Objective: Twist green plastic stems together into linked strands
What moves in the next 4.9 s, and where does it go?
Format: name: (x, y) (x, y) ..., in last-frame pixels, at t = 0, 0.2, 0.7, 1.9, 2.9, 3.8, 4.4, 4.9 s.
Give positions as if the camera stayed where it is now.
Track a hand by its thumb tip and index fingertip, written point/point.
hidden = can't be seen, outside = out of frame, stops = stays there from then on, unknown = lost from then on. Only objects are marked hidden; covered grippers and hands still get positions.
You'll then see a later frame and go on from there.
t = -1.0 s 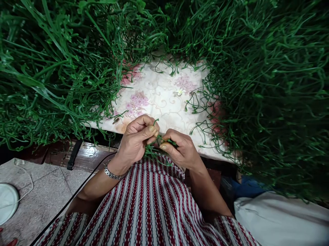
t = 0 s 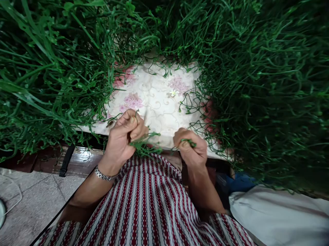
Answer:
green plastic stem sprig: (143, 144) (145, 142) (152, 136) (158, 142) (159, 143) (155, 152) (153, 151) (149, 132)
left hand: (141, 118)/(137, 123) (143, 117)/(140, 122) (156, 113)/(152, 118) (160, 142)/(158, 143) (152, 146)/(151, 152) (148, 151)/(142, 157) (153, 158)/(149, 164) (155, 133)/(148, 140)
right hand: (185, 144)/(181, 148) (203, 127)/(205, 125) (184, 139)/(186, 127) (162, 142)/(157, 132) (158, 149)/(160, 151) (157, 154)/(165, 157) (172, 151)/(165, 156) (164, 139)/(160, 130)

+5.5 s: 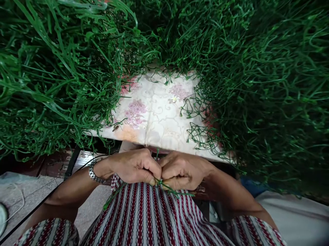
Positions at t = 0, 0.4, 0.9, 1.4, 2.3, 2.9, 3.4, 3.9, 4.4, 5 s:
green plastic stem sprig: (160, 183) (143, 140) (154, 131) (152, 135) (151, 138) (157, 134) (156, 136) (155, 135) (158, 135) (151, 136)
left hand: (157, 181)/(152, 192) (152, 142)/(149, 147) (163, 123)/(157, 127) (164, 116)/(156, 120) (159, 105)/(154, 110) (167, 109)/(161, 116) (164, 111)/(159, 113) (163, 106)/(160, 109) (160, 104)/(155, 108) (157, 94)/(153, 99)
right hand: (163, 186)/(181, 182) (197, 138)/(195, 149) (156, 132)/(158, 124) (157, 126)/(162, 133) (197, 130)/(204, 116) (159, 129)/(166, 127) (166, 130)/(166, 137) (165, 123)/(163, 125) (165, 123)/(166, 127) (191, 111)/(184, 118)

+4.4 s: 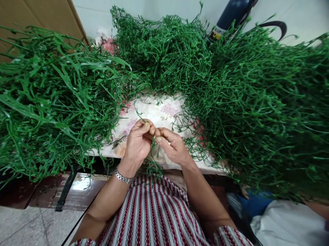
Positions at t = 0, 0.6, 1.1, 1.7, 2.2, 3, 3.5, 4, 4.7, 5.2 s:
green plastic stem sprig: (152, 148) (146, 150) (148, 149) (150, 144) (150, 136) (152, 133) (153, 137) (153, 143) stops
left hand: (152, 123)/(147, 126) (149, 116)/(146, 119) (152, 117)/(150, 119) (151, 136)/(149, 139) (140, 130)/(140, 128) (146, 130)/(150, 131) (150, 137)/(153, 137) (152, 143)/(154, 146) (155, 141)/(157, 145) (155, 137)/(154, 138)
right hand: (157, 138)/(158, 142) (175, 127)/(172, 133) (148, 142)/(147, 139) (161, 128)/(160, 119) (159, 139)/(163, 142) (182, 136)/(185, 123) (159, 138)/(156, 134) (160, 143)/(158, 141) (172, 130)/(172, 132) (156, 147)/(155, 135)

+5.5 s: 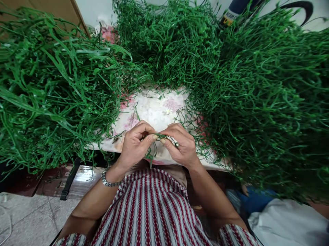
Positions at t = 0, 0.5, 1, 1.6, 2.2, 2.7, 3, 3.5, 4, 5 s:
green plastic stem sprig: (155, 139) (161, 140) (162, 149) (157, 154) (149, 142) (152, 140) (146, 132) (153, 132) (158, 136) (160, 153)
left hand: (157, 135)/(155, 137) (161, 141)/(162, 144) (163, 149)/(154, 155) (159, 154)/(150, 159) (155, 134)/(148, 142) (155, 126)/(151, 134) (148, 113)/(143, 120) (163, 119)/(157, 127) (156, 131)/(160, 130) (148, 155)/(146, 163)
right hand: (162, 139)/(159, 135) (165, 140)/(162, 140) (164, 150)/(162, 150) (163, 153)/(162, 156) (200, 125)/(195, 126) (155, 139)/(152, 138) (173, 151)/(170, 149) (180, 141)/(177, 130) (165, 136)/(163, 135) (164, 154)/(169, 164)

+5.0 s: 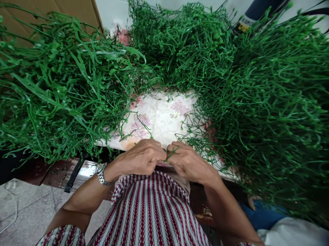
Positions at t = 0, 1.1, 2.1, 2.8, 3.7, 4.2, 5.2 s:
green plastic stem sprig: (166, 155) (162, 154) (156, 137) (158, 139) (160, 143) (159, 159) (161, 143)
left hand: (154, 156)/(152, 164) (158, 156)/(150, 160) (162, 133)/(160, 137) (160, 133)/(157, 136) (161, 144)/(160, 144) (164, 166)/(153, 165) (168, 137)/(160, 142)
right hand: (170, 157)/(174, 167) (164, 157)/(170, 164) (165, 146)/(167, 132) (162, 141)/(160, 142) (163, 146)/(163, 150) (164, 164)/(172, 171) (157, 153)/(164, 150)

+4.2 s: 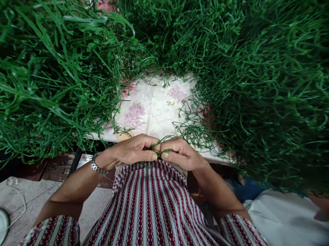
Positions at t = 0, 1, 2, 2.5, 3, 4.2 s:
green plastic stem sprig: (157, 150) (158, 133) (189, 151) hidden hidden hidden
left hand: (162, 158)/(151, 156) (165, 126)/(157, 132) (178, 157)/(172, 165) unknown
right hand: (162, 155)/(171, 161) (155, 143)/(162, 140) (194, 133)/(200, 118) unknown

